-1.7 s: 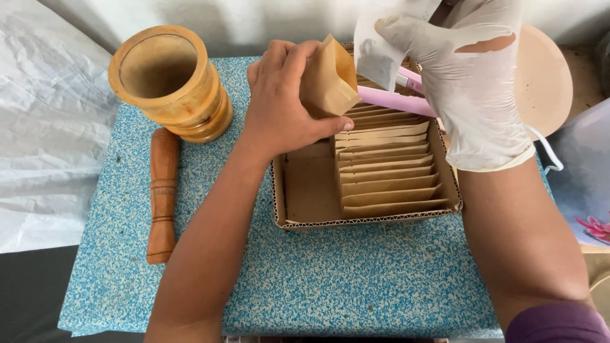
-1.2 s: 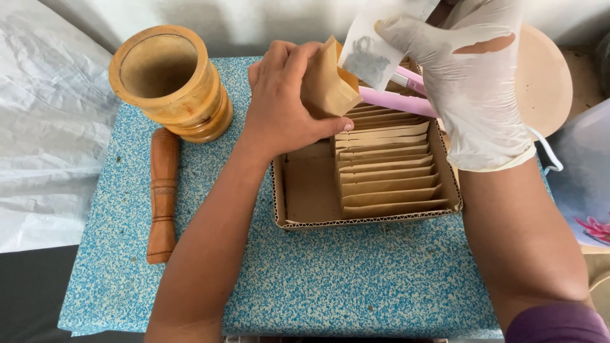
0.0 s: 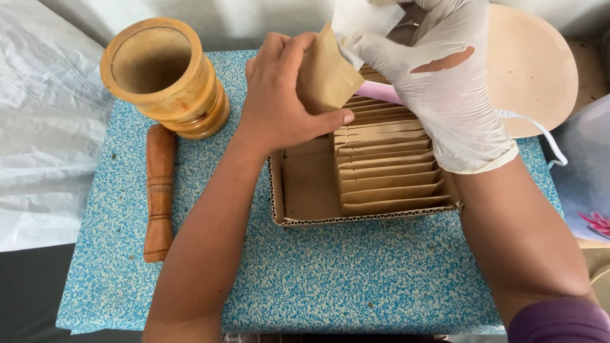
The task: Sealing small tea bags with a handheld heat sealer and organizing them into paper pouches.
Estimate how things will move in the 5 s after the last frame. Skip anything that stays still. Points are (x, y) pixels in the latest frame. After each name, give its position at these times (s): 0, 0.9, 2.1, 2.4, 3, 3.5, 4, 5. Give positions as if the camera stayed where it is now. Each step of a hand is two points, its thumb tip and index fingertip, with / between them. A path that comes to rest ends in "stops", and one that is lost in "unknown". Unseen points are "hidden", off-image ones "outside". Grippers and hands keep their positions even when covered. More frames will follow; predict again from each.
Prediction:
brown paper pouch: (329, 73) (330, 68) (331, 70) (334, 64) (333, 63) (335, 61) (331, 61) (327, 65)
white tea bag: (360, 27) (363, 38) (364, 47) (370, 43) hidden hidden hidden hidden
left hand: (350, 118)/(319, 44) (351, 119)/(317, 32) (350, 116)/(326, 32) (352, 113)/(321, 29) (353, 112)/(319, 36) (352, 109)/(316, 35) (350, 110)/(314, 38) (356, 108)/(308, 34)
right hand: (356, 38)/(372, 19) (376, 69)/(398, 51) (347, 78)/(346, 34) (359, 64)/(362, 51) (353, 71)/(346, 49) (348, 72)/(366, 49) (343, 67)/(362, 51) (357, 46)/(356, 28)

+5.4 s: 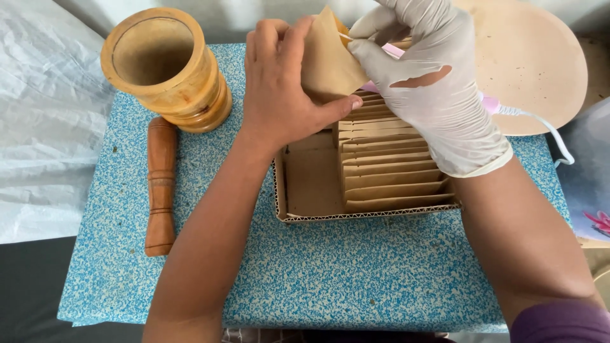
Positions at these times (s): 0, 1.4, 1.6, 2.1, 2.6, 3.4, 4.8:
left hand: (362, 102)/(311, 25) (350, 97)/(303, 13) (348, 92)/(302, 15) (356, 102)/(305, 17) (365, 107)/(315, 17) (351, 91)/(306, 18) (348, 91)/(298, 15)
right hand: (363, 43)/(359, 46) (352, 48)/(374, 33) (347, 43)/(371, 24) (353, 59)/(348, 31) (353, 72)/(345, 9) (351, 59)/(361, 52) (351, 51)/(366, 45)

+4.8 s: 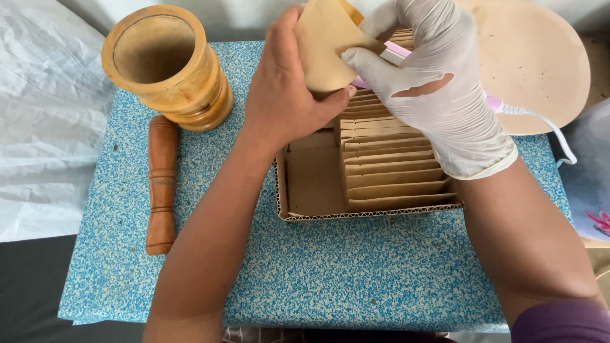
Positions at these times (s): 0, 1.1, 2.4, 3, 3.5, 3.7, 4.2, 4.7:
brown paper pouch: (332, 46) (327, 48) (334, 93) (333, 101) (324, 74) (320, 70) stops
pink handheld heat sealer: (395, 55) (395, 55) (395, 55) (401, 72) (396, 49) (386, 36) (368, 53) (352, 50)
left hand: (350, 89)/(300, 12) (359, 91)/(296, 15) (350, 135)/(328, 32) (344, 140)/(340, 42) (350, 103)/(309, 28) (347, 102)/(295, 26) (346, 94)/(269, 0) (350, 90)/(287, 1)
right hand: (354, 48)/(369, 43) (359, 43)/(368, 44) (355, 99)/(373, 119) (402, 82)/(384, 48) (408, 71)/(408, 63) (385, 63)/(373, 37) (357, 72)/(352, 46) (352, 54)/(350, 58)

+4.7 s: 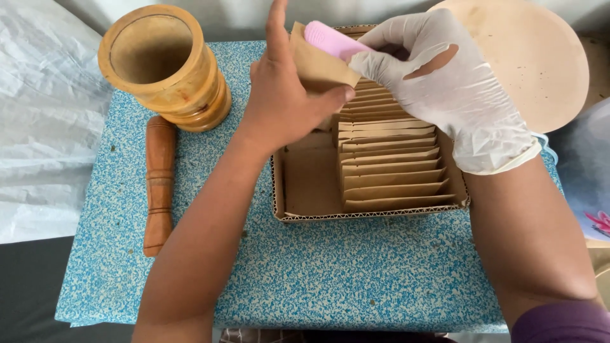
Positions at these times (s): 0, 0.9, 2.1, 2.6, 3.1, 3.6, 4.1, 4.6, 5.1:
brown paper pouch: (320, 67) (333, 84) (328, 85) (330, 89) (321, 102) (316, 81) (337, 105) (334, 80) (329, 71)
pink handheld heat sealer: (351, 50) (353, 46) (365, 67) (362, 65) (347, 71) (351, 71) (353, 82) (365, 54) (365, 47)
left hand: (348, 90)/outside (323, 68)/(304, 20) (330, 59)/(322, 18) (333, 63)/(321, 19) (351, 85)/(339, 23) (381, 100)/(335, 45) (339, 102)/(342, 53) (355, 95)/outside (356, 70)/(340, 40)
right hand: (351, 53)/(349, 57) (352, 47)/(353, 58) (360, 59)/(345, 56) (367, 44)/(361, 76) (354, 57)/(368, 95) (361, 58)/(390, 98) (357, 67)/(388, 100) (372, 35)/(370, 67) (368, 26)/(388, 82)

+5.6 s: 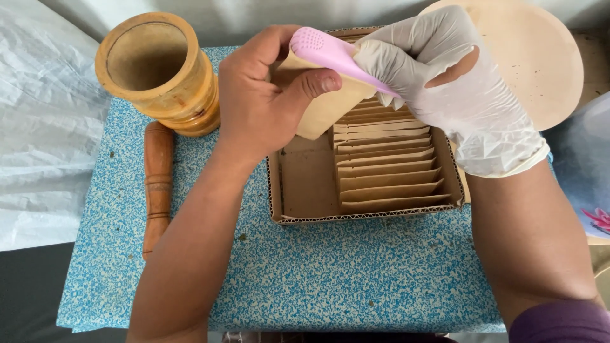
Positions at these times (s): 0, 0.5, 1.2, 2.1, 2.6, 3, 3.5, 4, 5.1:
brown paper pouch: (329, 97) (320, 76) (321, 78) (326, 77) (326, 78) (321, 71) (325, 64) stops
pink handheld heat sealer: (344, 62) (339, 54) (329, 57) (325, 60) (326, 62) (327, 56) (342, 33) (344, 28) (342, 33)
left hand: (342, 74)/(320, 45) (336, 68)/(315, 37) (329, 72)/(316, 44) (327, 74)/(308, 47) (328, 74)/(318, 46) (331, 75)/(312, 41) (364, 106)/(288, 4) (362, 97)/(285, 6) (358, 96)/(288, 9)
right hand: (356, 41)/(356, 78) (352, 39)/(356, 80) (345, 46)/(342, 80) (339, 48)/(341, 89) (345, 48)/(349, 90) (343, 45)/(350, 81) (358, 21)/(392, 77) (362, 20)/(397, 70) (358, 24)/(389, 75)

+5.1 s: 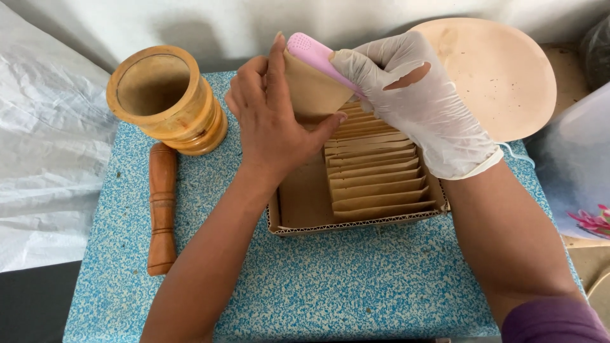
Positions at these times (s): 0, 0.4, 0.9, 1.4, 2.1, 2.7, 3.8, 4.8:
brown paper pouch: (313, 88) (306, 73) (329, 92) (373, 94) (515, 123) (530, 189) (519, 167) (364, 149)
pink handheld heat sealer: (324, 61) (365, 52) (360, 78) (360, 84) (359, 93) stops
left hand: (344, 114)/(277, 42) (340, 110)/(261, 33) (349, 143)/(300, 44) (380, 150)/(358, 50) (503, 171)/(506, 60) (500, 249)/(527, 174) (486, 241)/(494, 197) (330, 162)/(318, 121)
right hand: (337, 53)/(367, 95) (334, 46)/(377, 84) (355, 71)/(351, 55) (393, 89)/(396, 36) (555, 111)/(560, 53) (537, 143)/(546, 108) (540, 134)/(537, 114) (390, 121)/(386, 91)

